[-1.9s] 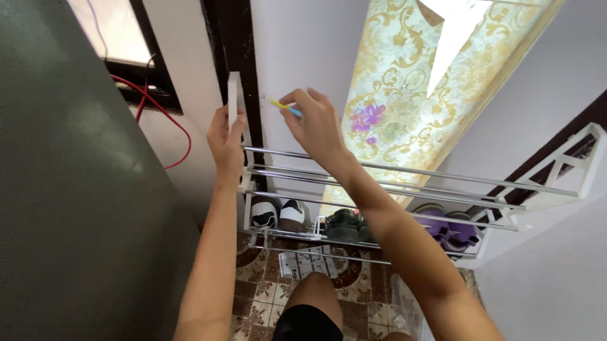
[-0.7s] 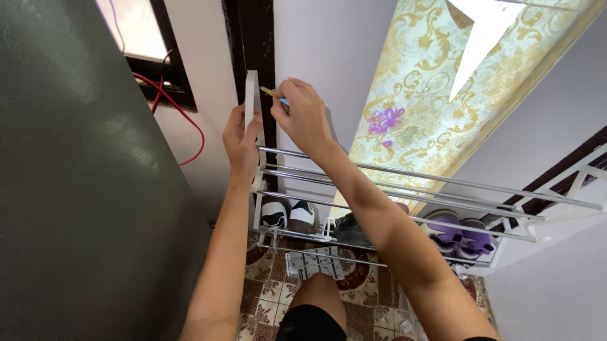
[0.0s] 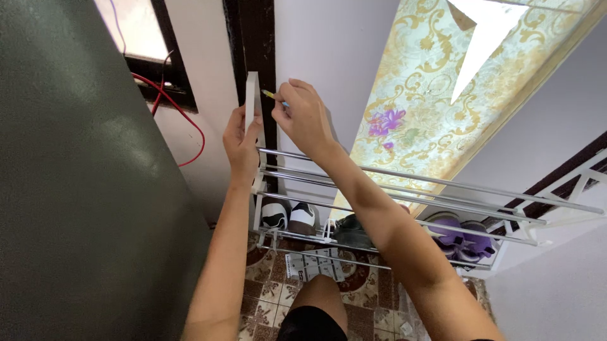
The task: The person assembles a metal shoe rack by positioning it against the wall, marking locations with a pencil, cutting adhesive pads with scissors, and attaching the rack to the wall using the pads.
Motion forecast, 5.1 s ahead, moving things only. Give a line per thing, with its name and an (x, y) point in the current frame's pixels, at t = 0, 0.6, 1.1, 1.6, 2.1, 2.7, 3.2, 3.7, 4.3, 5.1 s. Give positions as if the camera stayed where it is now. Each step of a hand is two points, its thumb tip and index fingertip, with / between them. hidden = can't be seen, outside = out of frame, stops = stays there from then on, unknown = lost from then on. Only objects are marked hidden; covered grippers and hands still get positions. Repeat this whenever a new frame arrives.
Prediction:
empty metal shoe rack tier with white ends: (417, 199) (416, 198) (418, 199) (416, 201) (417, 203) (423, 298) outside outside outside outside
yellow and blue pencil: (274, 97) (274, 96) (275, 100) (276, 96) (281, 98) (456, 202) (485, 302) outside outside outside
left hand: (258, 118)/(259, 112) (259, 118)/(260, 115) (258, 118)/(258, 114) (259, 119)/(261, 116) (259, 120)/(261, 117) (242, 181)/(244, 169) (281, 205)/(279, 190) (315, 301)/(305, 266) (287, 313)/(285, 298) (299, 316)/(279, 300)
right hand: (278, 104)/(282, 99) (278, 102)/(280, 96) (279, 105)/(282, 101) (279, 102)/(282, 98) (282, 99)/(287, 95) (429, 203)/(429, 202) (454, 299)/(468, 289) outside outside/(396, 340) outside

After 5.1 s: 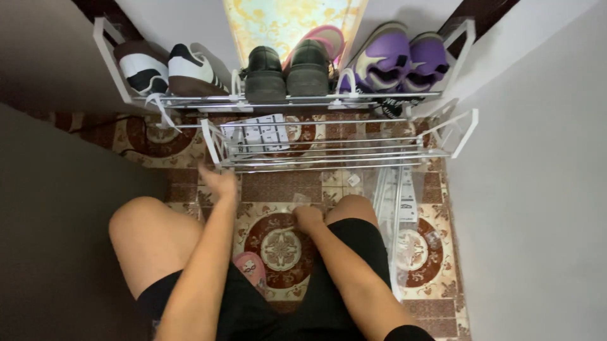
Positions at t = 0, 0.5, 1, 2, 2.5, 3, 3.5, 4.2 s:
yellow and blue pencil: (289, 228) (288, 258) stops
clear adhesive hook pad: (301, 199) (310, 194) (285, 166) (203, 191) (174, 182) (206, 174) (221, 187) (225, 206)
left hand: (226, 168)/(199, 157) (270, 188)/(273, 183) (276, 170)/(271, 153) (209, 153)/(220, 146) (244, 163)/(203, 120) (268, 179)/(235, 125) (280, 189)/(251, 133) (284, 192)/(262, 138)
right hand: (297, 225)/(297, 221) (301, 209)/(313, 193) (285, 176)/(290, 162) (282, 149)/(266, 140) (255, 132)/(247, 114) (282, 142)/(280, 128) (288, 153)/(283, 140) (291, 167)/(287, 148)

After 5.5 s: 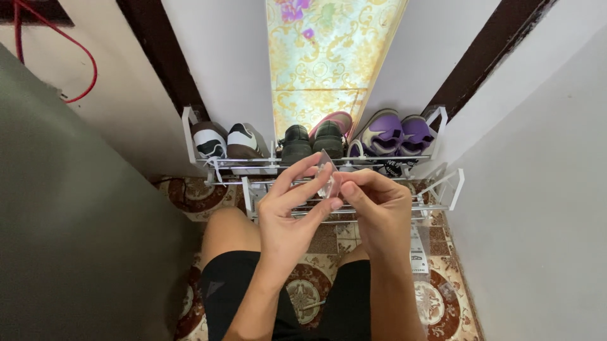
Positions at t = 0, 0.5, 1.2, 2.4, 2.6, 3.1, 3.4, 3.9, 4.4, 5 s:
clear adhesive hook pad: (327, 177) (327, 178) (326, 177) (320, 183) (318, 185) (310, 183) (313, 177) (277, 174) (279, 185) (294, 195)
left hand: (339, 203)/(329, 168) (341, 204)/(332, 169) (340, 202)/(331, 167) (335, 203)/(310, 158) (336, 204)/(309, 160) (306, 195)/(296, 155) (295, 181)/(296, 173) (264, 175)/(255, 163) (269, 184)/(259, 170) (288, 194)/(281, 174)
right hand: (347, 184)/(340, 175) (346, 182)/(340, 178) (346, 182)/(341, 176) (340, 183)/(332, 183) (339, 185)/(332, 187) (335, 188)/(328, 187) (341, 187)/(333, 188) (368, 186)/(368, 192) (323, 244)/(331, 223) (294, 217)/(301, 201)

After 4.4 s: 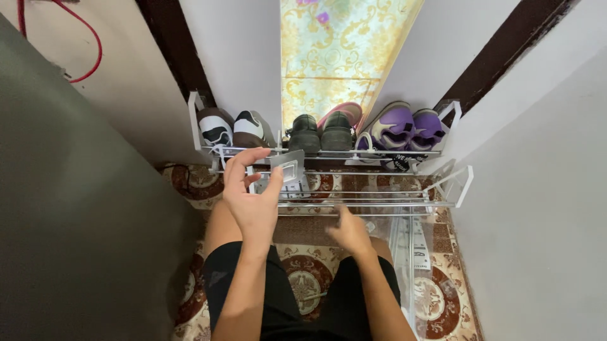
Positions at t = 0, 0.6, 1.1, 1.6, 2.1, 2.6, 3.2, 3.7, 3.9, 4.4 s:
clear adhesive hook pad: (287, 170) (303, 181) (320, 181) (314, 184) (321, 187) (358, 211) (468, 309) outside outside outside
left hand: (277, 168)/(268, 153) (296, 179)/(290, 158) (291, 169)/(294, 158) (303, 177)/(300, 175) (294, 170)/(289, 152) (352, 214)/(349, 208) (454, 284)/(449, 297) outside outside outside
right hand: (327, 231)/(336, 211) (302, 203)/(310, 187) (348, 187)/(327, 182) (345, 183)/(333, 166) (334, 192)/(334, 192) (372, 207)/(376, 182) outside outside outside outside

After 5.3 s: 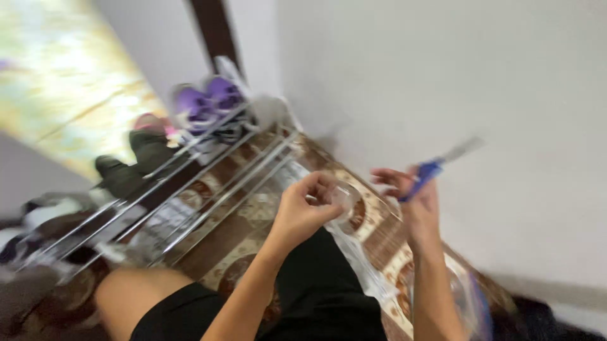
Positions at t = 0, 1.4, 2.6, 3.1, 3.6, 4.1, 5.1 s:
clear adhesive hook pad: (341, 198) (98, 188) (110, 178) (106, 177) (105, 178) (122, 182) (136, 186)
blue-handled scissors: (432, 169) (196, 219) (182, 208) (187, 206) (191, 207) (192, 204) (200, 198)
left hand: (337, 206)/(332, 195) (102, 194)/(109, 192) (114, 185)/(123, 183) (112, 184)/(122, 181) (112, 185)/(119, 184) (127, 191)/(134, 189) (140, 195)/(151, 191)
right hand: (408, 174)/(411, 173) (188, 255)/(211, 248) (177, 239)/(201, 240) (184, 238)/(205, 241) (190, 239)/(208, 244) (191, 238)/(205, 242) (194, 227)/(205, 236)

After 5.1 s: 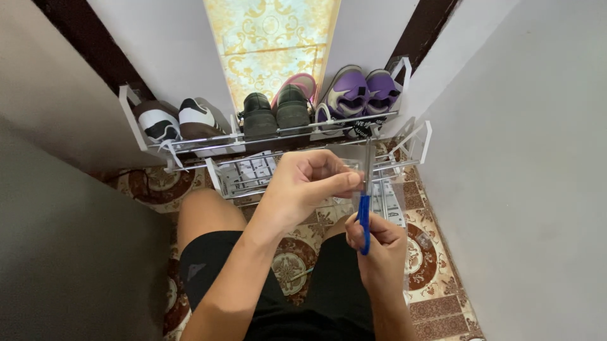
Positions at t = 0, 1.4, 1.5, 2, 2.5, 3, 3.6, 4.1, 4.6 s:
clear adhesive hook pad: (349, 167) (335, 161) (335, 164) (324, 155) (326, 152) (327, 152) (326, 152) (324, 153) (335, 167)
blue-handled scissors: (365, 199) (412, 166) (414, 170) (382, 190) (354, 208) (353, 204) (353, 203) (353, 204) (360, 203)
left hand: (352, 179)/(354, 178) (335, 169)/(330, 155) (336, 172)/(333, 153) (328, 156)/(325, 152) (330, 155)/(326, 160) (329, 153)/(330, 156) (329, 153)/(328, 156) (328, 151)/(326, 157) (337, 165)/(340, 166)
right hand: (353, 224)/(349, 234) (357, 181)/(377, 174) (361, 180)/(384, 174) (367, 220)/(355, 215) (359, 246)/(348, 250) (353, 237)/(341, 235) (351, 238)/(342, 237) (347, 238)/(346, 243) (356, 236)/(352, 240)

